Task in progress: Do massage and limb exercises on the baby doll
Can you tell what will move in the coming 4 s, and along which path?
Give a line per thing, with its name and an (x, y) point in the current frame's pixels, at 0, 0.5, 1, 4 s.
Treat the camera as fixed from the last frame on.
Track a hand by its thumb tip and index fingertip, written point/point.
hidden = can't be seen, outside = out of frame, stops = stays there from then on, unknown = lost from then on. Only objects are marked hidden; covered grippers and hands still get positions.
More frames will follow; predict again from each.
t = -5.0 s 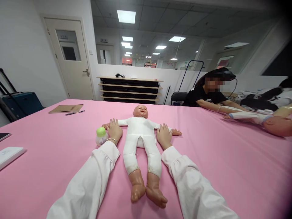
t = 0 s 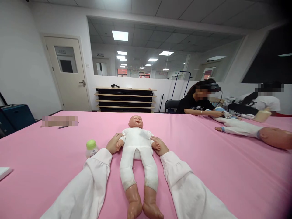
left hand: (119, 145)/(125, 136) (118, 145)/(125, 136) (123, 136)/(119, 125) (119, 126)/(111, 123)

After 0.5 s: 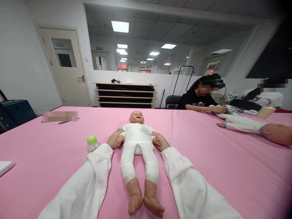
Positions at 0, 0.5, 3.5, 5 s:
left hand: (119, 141)/(126, 132) (124, 131)/(120, 120) (120, 121)/(112, 119) (123, 125)/(119, 117)

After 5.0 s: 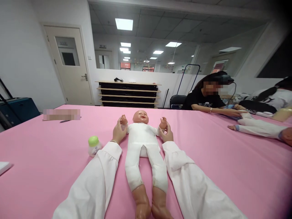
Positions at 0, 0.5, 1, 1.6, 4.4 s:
left hand: (126, 126)/(122, 117) (123, 145)/(128, 138) (127, 132)/(126, 124) (128, 122)/(124, 116) (130, 121)/(128, 118)
right hand: (159, 129)/(164, 121) (158, 131)/(155, 131) (155, 132)/(157, 125) (157, 123)/(158, 119) (155, 122)/(154, 122)

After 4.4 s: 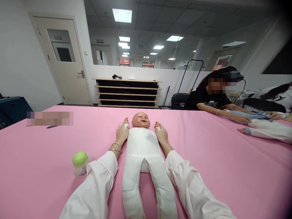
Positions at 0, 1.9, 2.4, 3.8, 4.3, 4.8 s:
baby doll in white bodysuit: (143, 150) (142, 149) (141, 147) stops
left hand: (128, 125)/(126, 121) (120, 153)/(118, 137) (125, 125)/(117, 120) (125, 133)/(122, 124) (120, 151)/(125, 140) (123, 139)/(118, 128)
right hand: (158, 126)/(156, 125) (165, 145)/(166, 141) (162, 129)/(171, 128) (156, 137)/(163, 125) unknown

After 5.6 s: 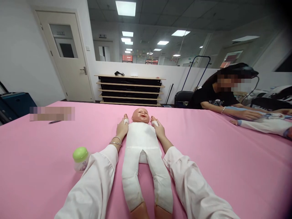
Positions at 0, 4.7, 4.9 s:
left hand: (128, 119)/(126, 117) (123, 125)/(112, 118) (129, 123)/(125, 112)
right hand: (153, 122)/(155, 118) (161, 127)/(169, 120) (153, 127)/(148, 119)

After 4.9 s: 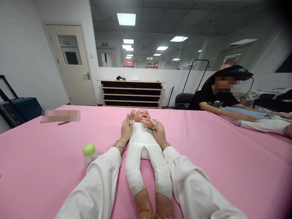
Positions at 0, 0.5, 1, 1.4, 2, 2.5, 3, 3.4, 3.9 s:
left hand: (131, 123)/(128, 113) (130, 126)/(136, 119) (130, 124)/(128, 115) (122, 123)/(112, 120) (127, 118)/(121, 117) (118, 122)/(109, 121) (133, 126)/(138, 118) (132, 127)/(137, 118) (121, 123)/(112, 120)
right hand: (154, 127)/(149, 119) (151, 127)/(145, 122) (156, 127)/(158, 118) (169, 126)/(175, 124) (169, 127)/(168, 124) (170, 125)/(170, 123) (152, 128)/(147, 123) (154, 128)/(150, 122) (170, 125)/(176, 127)

